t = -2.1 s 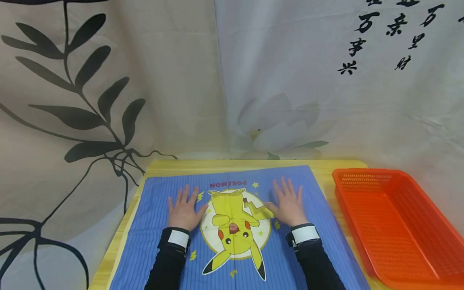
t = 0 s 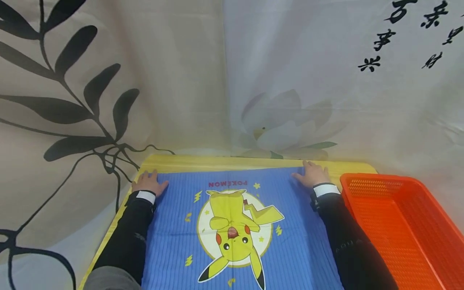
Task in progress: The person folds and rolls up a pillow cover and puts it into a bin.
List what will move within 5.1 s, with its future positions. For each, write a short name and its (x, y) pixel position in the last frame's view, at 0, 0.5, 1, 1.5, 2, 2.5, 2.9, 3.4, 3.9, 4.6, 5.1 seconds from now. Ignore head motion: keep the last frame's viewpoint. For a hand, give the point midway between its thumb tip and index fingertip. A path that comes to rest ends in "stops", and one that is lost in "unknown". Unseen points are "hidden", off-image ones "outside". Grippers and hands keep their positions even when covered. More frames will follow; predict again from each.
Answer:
blue and yellow Pikachu pillow cover: (233, 233) (234, 232) (234, 231) (234, 232) (234, 232) (234, 232) (234, 231) (234, 227) (235, 230) (235, 249) (233, 255)
left hand: (158, 177) (155, 179) (153, 181) (150, 183) (147, 184) (140, 177) (140, 176) (141, 171) (136, 181) (122, 220) (113, 243)
right hand: (296, 168) (299, 170) (300, 172) (301, 173) (301, 174) (306, 168) (309, 167) (311, 164) (318, 175) (337, 214) (343, 228)

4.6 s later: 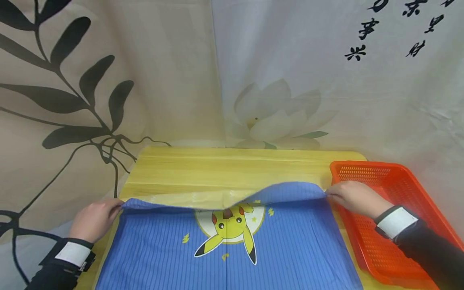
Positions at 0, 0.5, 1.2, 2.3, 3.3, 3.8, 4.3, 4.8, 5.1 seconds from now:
blue and yellow Pikachu pillow cover: (228, 234) (226, 239) (226, 244) (224, 250) (221, 255) (220, 249) (220, 233) (219, 250) (220, 250)
left hand: (119, 208) (112, 229) (114, 254) (103, 270) unknown
right hand: (324, 200) (330, 212) (329, 232) (334, 244) (337, 253) (337, 221) (341, 195) (334, 239) (334, 249)

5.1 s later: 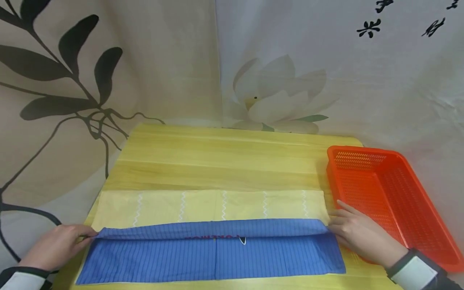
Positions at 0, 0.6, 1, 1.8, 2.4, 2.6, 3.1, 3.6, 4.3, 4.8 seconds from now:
left hand: (91, 240) (85, 250) (90, 258) (89, 250) (85, 254) (88, 259) (93, 256) (119, 228) (135, 211) (137, 211)
right hand: (327, 233) (331, 237) (332, 243) (331, 239) (335, 241) (333, 243) (328, 249) (317, 253) (294, 243) (268, 226)

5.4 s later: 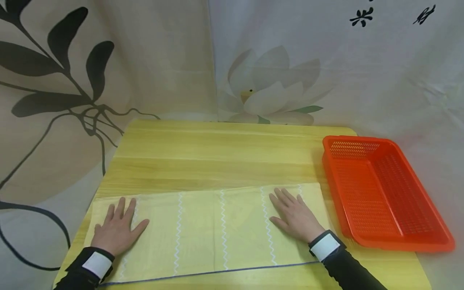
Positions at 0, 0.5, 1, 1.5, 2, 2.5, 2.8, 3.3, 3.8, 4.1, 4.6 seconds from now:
blue and yellow Pikachu pillow cover: (214, 229) (214, 223) (213, 220) (213, 218) (215, 209) (214, 205) (214, 205) (217, 203) (214, 199) (212, 197) (209, 197)
left hand: (138, 209) (142, 197) (145, 197) (149, 194) (158, 173) (161, 165) (160, 173) (165, 181) (167, 166) (165, 163) (163, 164)
right hand: (268, 207) (269, 205) (272, 202) (274, 203) (277, 208) (275, 208) (273, 207) (264, 210) (259, 215) (255, 218) (253, 217)

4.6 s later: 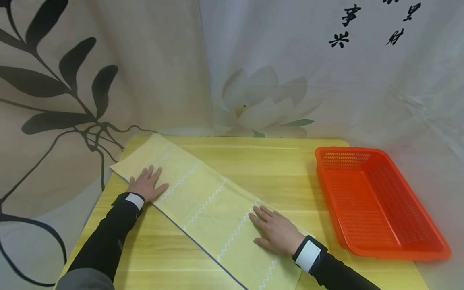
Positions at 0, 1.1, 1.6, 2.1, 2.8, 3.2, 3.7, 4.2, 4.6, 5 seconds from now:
right hand: (249, 227) (266, 219) (266, 214) (282, 223) (301, 238) (302, 245) (302, 243) (301, 242) (300, 239) (299, 235)

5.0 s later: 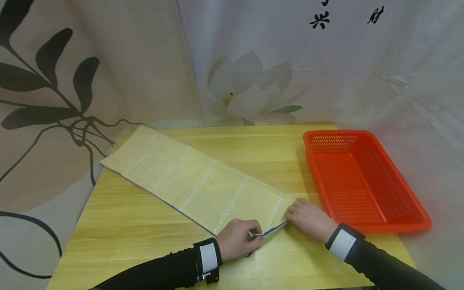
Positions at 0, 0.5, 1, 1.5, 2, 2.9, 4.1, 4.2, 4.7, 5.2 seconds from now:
left hand: (256, 239) (248, 242) (239, 240) (242, 241) (238, 246) (240, 249) (243, 256) (244, 255) (252, 259) (252, 252)
right hand: (288, 218) (279, 202) (262, 197) (259, 197) (272, 183) (265, 183) (265, 201) (266, 200) (272, 204) (276, 198)

